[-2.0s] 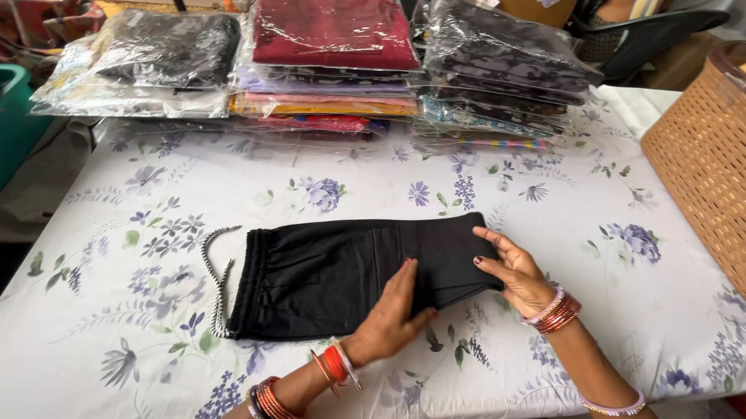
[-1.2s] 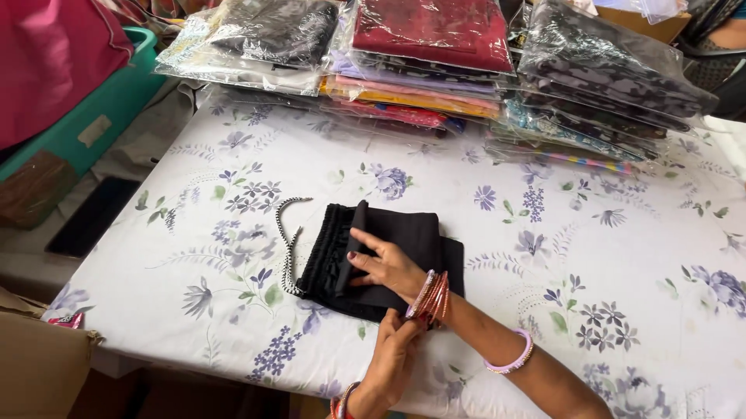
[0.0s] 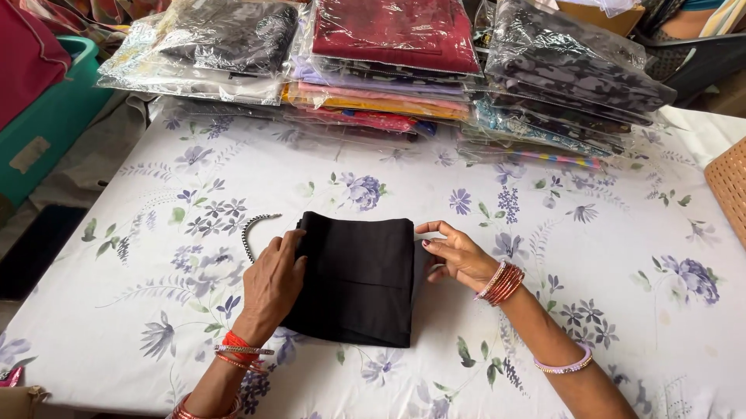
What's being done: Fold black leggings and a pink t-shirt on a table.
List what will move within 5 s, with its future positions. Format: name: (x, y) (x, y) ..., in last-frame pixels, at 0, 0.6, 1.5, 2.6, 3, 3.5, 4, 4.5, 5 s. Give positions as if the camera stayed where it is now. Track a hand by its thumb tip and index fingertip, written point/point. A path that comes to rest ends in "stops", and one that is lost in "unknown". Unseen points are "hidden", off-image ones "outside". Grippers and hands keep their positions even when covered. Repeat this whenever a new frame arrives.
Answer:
black drawstring pants: (353, 280) (353, 282) (356, 283) (181, 167) (163, 158) (167, 162) stops
left hand: (303, 259)/(299, 232) (343, 265)/(334, 224) (311, 284)/(300, 250) (151, 196)/(120, 165) (168, 203)/(119, 175) (145, 198)/(129, 178) (4, 198)/outside outside outside
right hand: (425, 247)/(415, 233) (376, 301)/(384, 247) (397, 288)/(413, 240) (231, 141)/(197, 121) (213, 130)/(175, 118) (253, 197)/(251, 166) (151, 247)/(97, 246) (293, 268)/(268, 247) (309, 263)/(285, 240)

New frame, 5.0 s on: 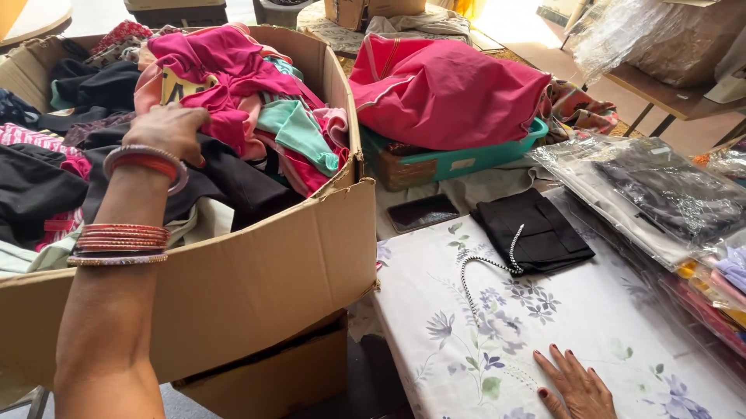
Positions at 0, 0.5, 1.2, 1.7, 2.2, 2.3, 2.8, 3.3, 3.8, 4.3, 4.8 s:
black long-sleeved top: (192, 180) (218, 175) outside outside outside outside outside outside outside outside outside
left hand: (200, 164)/(200, 130) (243, 24)/(238, 26) outside unknown
right hand: (540, 393)/(537, 353) (532, 382)/(530, 346) outside/(620, 408) outside outside outside outside outside outside outside outside

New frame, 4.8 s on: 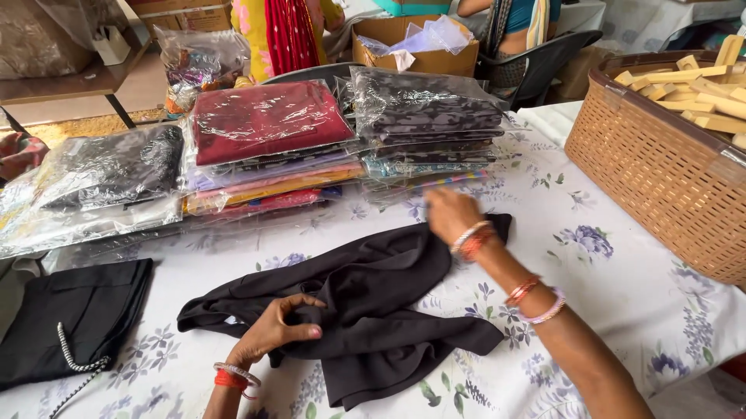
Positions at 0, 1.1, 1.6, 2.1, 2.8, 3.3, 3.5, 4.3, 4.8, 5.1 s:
black long-sleeved top: (356, 303) hidden (293, 350) (289, 365) (292, 359) (304, 354) (312, 339) (384, 265) (376, 264) (374, 271)
right hand: (435, 204)/(429, 198) (440, 387)/(420, 319) (442, 365)/(421, 345) (443, 253)/(443, 212) (343, 235)/(334, 200) (336, 328)/(321, 310) (381, 316)/(364, 300) (461, 230)/(454, 210) (461, 321)/(459, 286) (511, 280)/(487, 277)

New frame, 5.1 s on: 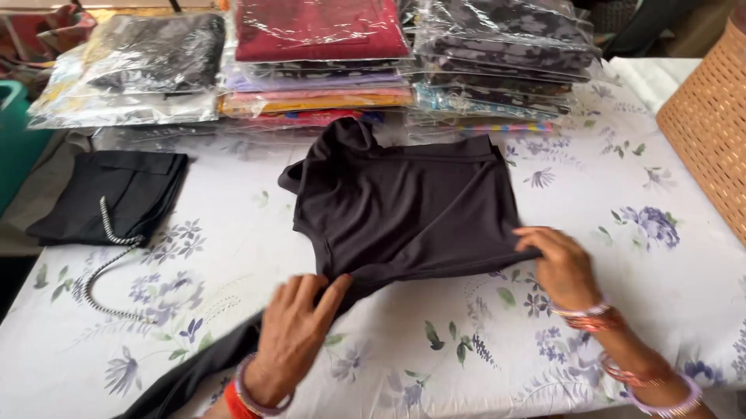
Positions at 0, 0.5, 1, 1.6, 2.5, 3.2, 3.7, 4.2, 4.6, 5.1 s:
black long-sleeved top: (402, 215) (419, 240) (425, 246) (430, 274) (422, 248) (412, 240) (413, 243) (402, 246) (401, 242) (410, 251)
left hand: (319, 313)/(341, 269) (291, 325)/(282, 297) (349, 399)/(331, 331) (310, 326)/(286, 295) (323, 165)/(299, 167) (311, 149)/(310, 101) (302, 165)/(273, 158) (291, 158)/(288, 150) (324, 159)/(322, 158) (381, 162)/(374, 141)
right hand: (553, 256)/(526, 247) (588, 315)/(544, 296) (597, 322)/(551, 296) (595, 384)/(572, 339) (479, 176)/(479, 161) (479, 137)/(478, 124) (478, 142)/(505, 130) (484, 137)/(496, 123) (494, 131)/(494, 119) (456, 151)/(463, 134)

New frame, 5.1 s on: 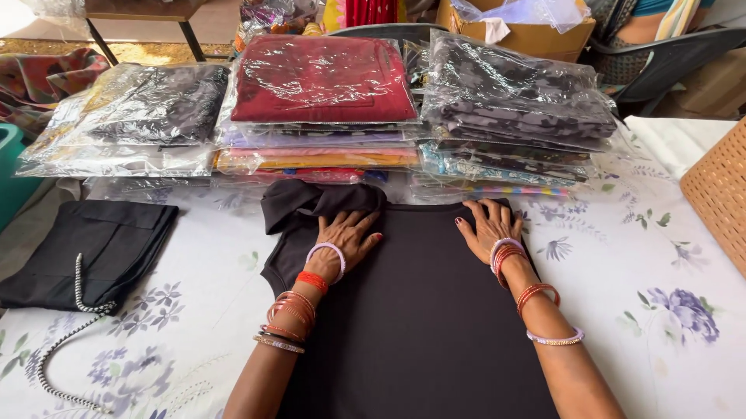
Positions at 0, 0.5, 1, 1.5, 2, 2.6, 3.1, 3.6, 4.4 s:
black long-sleeved top: (408, 317) (408, 317) (408, 317) (408, 317) (408, 317) (406, 342) (406, 326) stops
left hand: (380, 237)/(374, 212) (439, 246)/(434, 218) (428, 254)/(426, 226) (269, 286)/(239, 277) (281, 303)/(257, 277) outside/(230, 418) outside/(399, 392) outside/(325, 389) (362, 303)/(344, 268)
right hand: (460, 222)/(468, 202) (460, 222)/(477, 213) (460, 226)/(470, 210) (451, 264)/(466, 233) (537, 334)/(547, 296) outside/(527, 405) outside/(448, 402) outside/(562, 375) (481, 316)/(491, 272)

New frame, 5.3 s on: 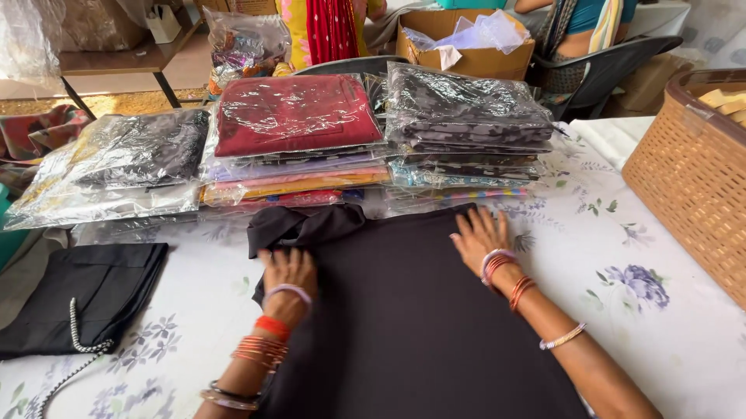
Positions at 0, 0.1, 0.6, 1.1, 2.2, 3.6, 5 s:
black long-sleeved top: (402, 326) (402, 326) (402, 326) (402, 326) (402, 326) (402, 326) (392, 344)
left hand: (318, 273)/(310, 251) (361, 274)/(346, 256) (324, 263)/(317, 236) (370, 252)/(370, 250) (383, 273)/(375, 246) outside/(325, 377) outside
right hand: (455, 236)/(463, 214) (421, 256)/(424, 232) (454, 233)/(457, 210) (412, 253)/(417, 226) (404, 261)/(404, 230) outside/(469, 383) outside

